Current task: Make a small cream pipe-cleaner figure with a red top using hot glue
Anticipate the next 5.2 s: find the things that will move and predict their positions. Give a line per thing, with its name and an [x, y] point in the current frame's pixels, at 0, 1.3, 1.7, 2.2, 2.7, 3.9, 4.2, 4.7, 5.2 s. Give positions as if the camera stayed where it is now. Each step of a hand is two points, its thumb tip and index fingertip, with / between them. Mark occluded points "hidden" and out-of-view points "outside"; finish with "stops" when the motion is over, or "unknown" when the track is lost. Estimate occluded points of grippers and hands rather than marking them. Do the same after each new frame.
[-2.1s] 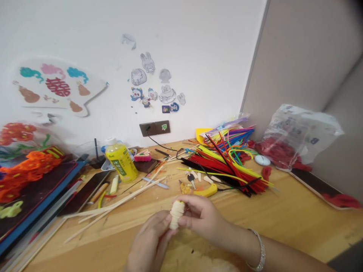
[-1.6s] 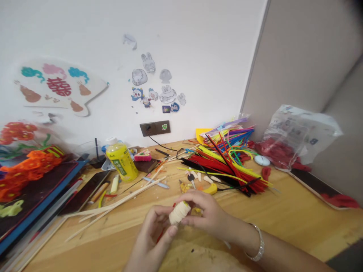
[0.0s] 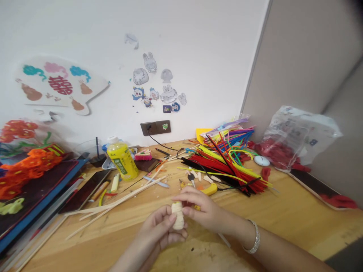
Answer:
cream coiled pipe-cleaner figure: [178, 215] [180, 210] [181, 218] [160, 206] [142, 208] [153, 222] [153, 221] [156, 222] [156, 219]
red pipe cleaner with hooked end: hidden hidden hidden [159, 235] [181, 217] [169, 246] stops
left hand: [180, 213]/[183, 216] [180, 214]/[183, 206] [178, 208]/[187, 210] [164, 197]/[165, 193] [150, 188]/[152, 190] [163, 197]/[167, 201] [163, 198]/[166, 201] [165, 201]/[166, 203] [164, 200]/[166, 199]
right hand: [182, 211]/[169, 203] [179, 235]/[172, 198] [180, 238]/[173, 208] [177, 228]/[169, 203] [167, 265]/[164, 257] [173, 231]/[161, 226] [172, 231]/[164, 225] [172, 231]/[164, 224] [175, 230]/[166, 220]

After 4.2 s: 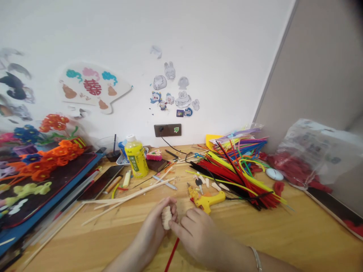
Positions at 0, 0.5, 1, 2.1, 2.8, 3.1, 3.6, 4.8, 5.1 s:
cream coiled pipe-cleaner figure: [167, 218] [168, 219] [169, 216] [179, 212] [161, 211] [155, 207] stops
orange lighter with black top: [113, 185] [113, 185] [113, 185] [113, 185] [113, 185] [113, 185] hidden [180, 226] [179, 228]
red pipe cleaner with hooked end: [175, 246] [175, 246] [176, 245] [178, 242] [180, 231] [182, 233] [181, 236] stops
right hand: [179, 233]/[171, 225] [178, 233]/[171, 225] [182, 232]/[174, 220] [184, 221]/[184, 220] [187, 219]/[183, 218] [187, 220]/[182, 220] [187, 223]/[181, 224] [185, 211]/[180, 211] [182, 231]/[175, 207]

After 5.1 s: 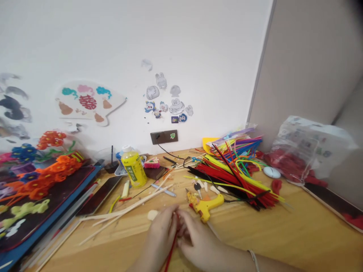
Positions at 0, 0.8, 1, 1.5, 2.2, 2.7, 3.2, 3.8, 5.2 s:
cream coiled pipe-cleaner figure: [153, 215] [162, 204] [164, 201] [176, 217] [175, 216] [176, 218] [177, 221] [177, 221] [179, 245]
orange lighter with black top: [178, 236] [175, 240] [190, 220] [194, 219] [196, 210] [197, 208] [197, 217] [196, 216] [192, 226]
right hand: [183, 239]/[174, 214] [188, 249]/[179, 240] [188, 235]/[183, 226] [182, 231]/[181, 222] [185, 218]/[192, 216] [201, 204]/[198, 215] [198, 216]/[200, 228] [198, 216]/[201, 226] [193, 201]/[188, 236]

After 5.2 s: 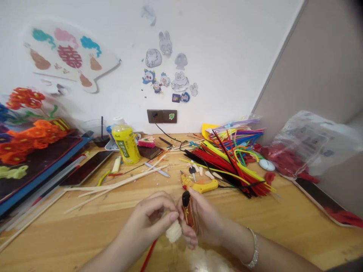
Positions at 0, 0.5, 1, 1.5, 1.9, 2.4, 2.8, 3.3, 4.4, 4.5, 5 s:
cream coiled pipe-cleaner figure: [173, 230] [168, 245] [169, 246] [165, 220] [171, 194] [175, 196] [178, 199] [176, 204] [172, 190] stops
orange lighter with black top: [188, 210] [190, 222] [201, 228] [193, 200] [194, 194] [194, 194] [195, 193] [191, 194] [192, 190] [189, 194] [187, 198]
left hand: [176, 211]/[176, 222] [178, 220]/[176, 230] [180, 219]/[174, 225] [173, 201]/[170, 212] [169, 191]/[169, 188] [176, 201]/[173, 195] [180, 203]/[179, 191] [183, 206]/[180, 195] [169, 193]/[169, 211] [168, 191]/[169, 209] [171, 193]/[170, 214]
right hand: [187, 184]/[180, 216] [184, 195]/[189, 237] [190, 193]/[207, 248] [198, 179]/[188, 211] [201, 174]/[189, 195] [182, 195]/[184, 199] [185, 192]/[185, 198] [180, 200]/[183, 197] [194, 183]/[184, 197] [190, 186]/[183, 201] [186, 193]/[188, 208]

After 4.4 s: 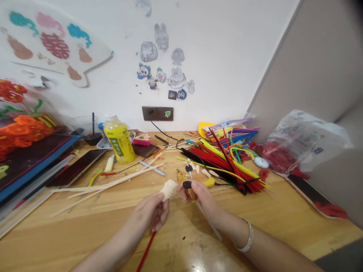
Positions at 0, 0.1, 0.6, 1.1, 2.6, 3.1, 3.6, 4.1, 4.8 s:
cream coiled pipe-cleaner figure: [168, 190] [166, 188] [168, 189] [169, 191] [172, 196] [168, 202] [173, 200] [175, 201] [173, 195]
orange lighter with black top: [189, 189] [186, 192] [184, 197] [183, 195] [191, 191] [187, 201] [190, 202] [191, 202] [193, 194]
left hand: [165, 193]/[166, 211] [164, 190]/[165, 209] [167, 192]/[167, 213] [168, 194]/[167, 214] [174, 203]/[173, 212] [171, 201]/[168, 210] [170, 206]/[177, 195] [169, 209]/[177, 202] [166, 196]/[170, 195]
right hand: [191, 182]/[181, 196] [187, 185]/[180, 200] [183, 192]/[185, 207] [184, 191]/[186, 205] [177, 198]/[178, 195] [173, 207]/[170, 198] [176, 202]/[173, 195] [175, 204]/[173, 198] [180, 196]/[175, 189]

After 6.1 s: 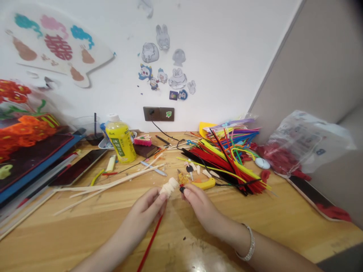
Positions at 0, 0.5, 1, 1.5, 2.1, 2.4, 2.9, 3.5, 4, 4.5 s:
cream coiled pipe-cleaner figure: [169, 188] [169, 188] [170, 188] [170, 189] [170, 188] [171, 190] [174, 196] [174, 196] [175, 199] [176, 199]
orange lighter with black top: [183, 190] [182, 195] [182, 196] [181, 196] [179, 193] [192, 188] [190, 199] [194, 205] stops
left hand: [170, 192]/[166, 207] [170, 193]/[164, 206] [170, 193]/[164, 206] [171, 194]/[167, 204] [170, 194]/[167, 204] [171, 197]/[171, 199] [172, 202]/[175, 204] [171, 202]/[175, 204] [172, 206]/[175, 205] [170, 208]/[173, 207]
right hand: [184, 190]/[183, 200] [183, 195]/[180, 203] [183, 196]/[181, 204] [182, 196]/[184, 206] [181, 194]/[184, 205] [180, 192]/[178, 183] [176, 201]/[175, 191] [178, 200]/[174, 193] stops

